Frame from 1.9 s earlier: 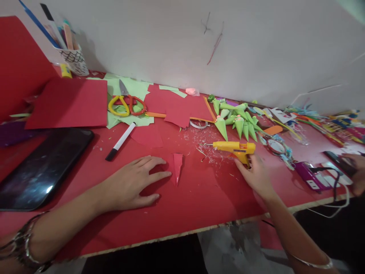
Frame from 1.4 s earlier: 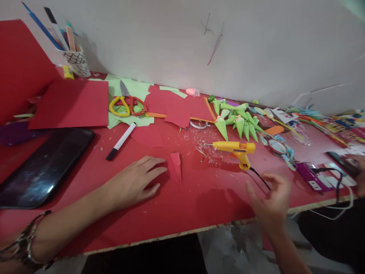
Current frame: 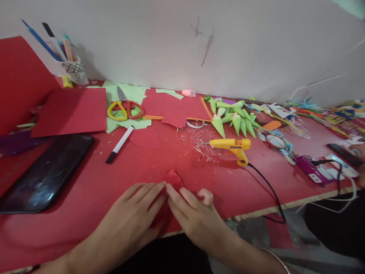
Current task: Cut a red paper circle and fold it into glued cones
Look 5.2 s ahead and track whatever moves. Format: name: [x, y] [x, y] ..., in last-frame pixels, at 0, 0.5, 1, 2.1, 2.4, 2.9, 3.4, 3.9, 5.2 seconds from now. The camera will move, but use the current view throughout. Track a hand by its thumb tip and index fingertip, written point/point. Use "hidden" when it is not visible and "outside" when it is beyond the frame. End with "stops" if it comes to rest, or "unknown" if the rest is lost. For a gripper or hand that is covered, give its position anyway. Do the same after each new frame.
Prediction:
red paper cone: [173, 181] [175, 187] [177, 197] [178, 201] [176, 196] [179, 192] [181, 194] [171, 193] [154, 146]
left hand: [158, 213]/[167, 194] [162, 225]/[169, 212] [162, 231]/[176, 218] [168, 205]/[162, 213] [168, 201]/[156, 213] [172, 229]/[180, 197] [168, 254]/[179, 199] [159, 227]/[168, 191] [159, 147]/[156, 162]
right hand: [179, 212]/[168, 199] [176, 230]/[172, 209] [190, 241]/[177, 222] [193, 223]/[181, 212] [189, 217]/[179, 202] [184, 216]/[176, 198] [189, 199]/[184, 184] [184, 203]/[177, 186] [173, 152]/[175, 139]

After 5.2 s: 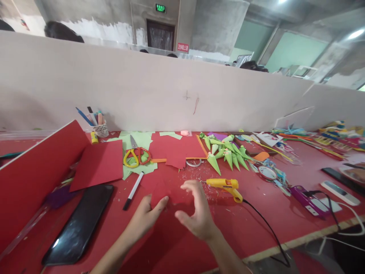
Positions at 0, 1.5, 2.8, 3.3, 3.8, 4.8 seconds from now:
red paper cone: [164, 195] [156, 192] [156, 202] stops
left hand: [168, 196]/[166, 208] [153, 184]/[146, 199] [84, 170]/[83, 173] unknown
right hand: [178, 203]/[179, 190] [161, 208]/[158, 217] [178, 231]/[180, 239] [176, 232]/[178, 239] [227, 203]/[222, 204] [229, 190]/[225, 190]

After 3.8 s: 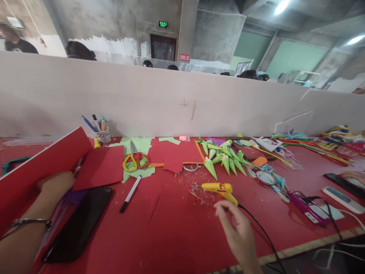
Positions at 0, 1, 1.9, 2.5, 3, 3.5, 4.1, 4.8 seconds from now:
yellow hot glue gun: [220, 190] [222, 184] [202, 163] [202, 161] [196, 163] [194, 172] [189, 175] [183, 187]
long translucent glue stick: hidden [117, 164] [147, 228] [155, 224] [151, 222] [141, 207] [146, 176] [81, 122]
left hand: [89, 165]/[76, 177] [124, 166]/[117, 172] [167, 201]/[170, 216] [173, 195]/[173, 210] [173, 188]/[173, 198] [153, 172]/[166, 170] [157, 164]/[168, 159] [56, 105]/[64, 92]
right hand: [219, 207]/[215, 209] [223, 195]/[219, 195] [201, 174]/[207, 169] [202, 172]/[207, 167] [198, 175]/[201, 170] [196, 180]/[196, 178] [195, 187]/[194, 183] [192, 199]/[191, 194]

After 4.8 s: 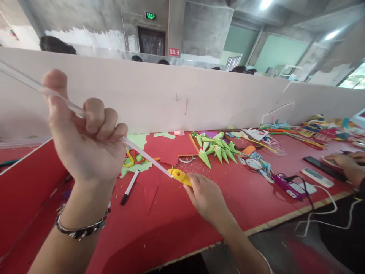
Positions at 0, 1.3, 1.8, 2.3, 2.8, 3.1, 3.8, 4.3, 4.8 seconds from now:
yellow hot glue gun: [180, 176] [171, 182] [171, 182] [172, 187] [173, 185] [172, 186] [202, 174] stops
red paper cone: [150, 196] [150, 196] [150, 196] [150, 196] [150, 196] [150, 196] [149, 195] [153, 191] [154, 187]
long translucent glue stick: [80, 111] [170, 105] [196, 108] [257, 137] [248, 144] [247, 164] [266, 180] [272, 190] [262, 174]
left hand: [54, 97]/[65, 81] [177, 137]/[182, 146] [185, 148]/[183, 157] [201, 164]/[195, 172] [196, 166]/[190, 176] [201, 172]/[196, 182] [150, 195]/[145, 189] [150, 198]/[150, 195] [150, 192]/[149, 195]
right hand: [188, 185]/[187, 181] [179, 187]/[182, 187] [179, 186]/[181, 185] [179, 188]/[179, 186] [181, 186]/[179, 183] [183, 187]/[181, 183] [202, 183]/[208, 175] [205, 184]/[206, 179] [204, 180]/[204, 173]

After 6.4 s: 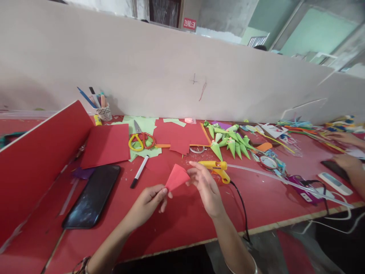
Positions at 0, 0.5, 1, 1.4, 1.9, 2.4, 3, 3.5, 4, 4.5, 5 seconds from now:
red paper cone: [177, 178] [167, 183] [167, 179] [165, 181] [163, 182] [160, 183] [164, 179] [169, 177] [168, 172] [166, 176] [165, 176]
left hand: [168, 188]/[171, 201] [170, 190]/[169, 199] [174, 184]/[177, 187] [171, 184]/[174, 183] [164, 188]/[170, 184] [163, 187]/[163, 183] [163, 183]/[163, 183] [165, 185]/[162, 184] [159, 172]/[161, 169] [152, 170]/[158, 171] [154, 171]/[159, 174]
right hand: [198, 175]/[189, 164] [181, 182]/[173, 179] [176, 180]/[170, 170] [174, 181]/[170, 179] [166, 188]/[162, 188] [151, 198]/[153, 188] [165, 178]/[166, 182] [169, 176]/[173, 181] [171, 173]/[169, 182] [171, 180]/[161, 180] [170, 185]/[154, 182]

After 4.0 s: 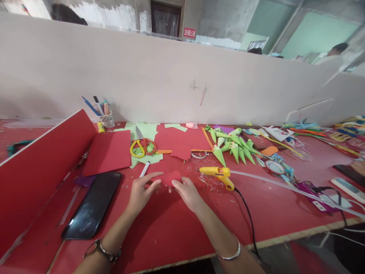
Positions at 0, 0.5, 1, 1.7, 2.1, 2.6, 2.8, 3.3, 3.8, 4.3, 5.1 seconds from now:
red paper cone: [169, 180] [166, 184] [166, 184] [164, 184] [164, 183] [164, 184] [166, 186] [170, 179] [170, 181] [170, 181] [109, 170]
left hand: [160, 179]/[162, 176] [152, 177]/[159, 178] [155, 178]/[160, 181] [150, 176]/[155, 177] [150, 178]/[155, 180] [160, 184]/[165, 184] [165, 186]/[169, 177] [164, 183]/[167, 175] [168, 191]/[168, 187] [171, 191]/[170, 195] [115, 172]/[106, 174]
right hand: [172, 181]/[170, 190] [172, 188]/[162, 188] [170, 194]/[155, 190] [171, 190]/[158, 193] [169, 182]/[160, 194] [172, 181]/[160, 190] [168, 192]/[158, 193] [166, 182]/[161, 185] [168, 185]/[166, 183] [171, 180]/[173, 172] [229, 209]/[232, 214]

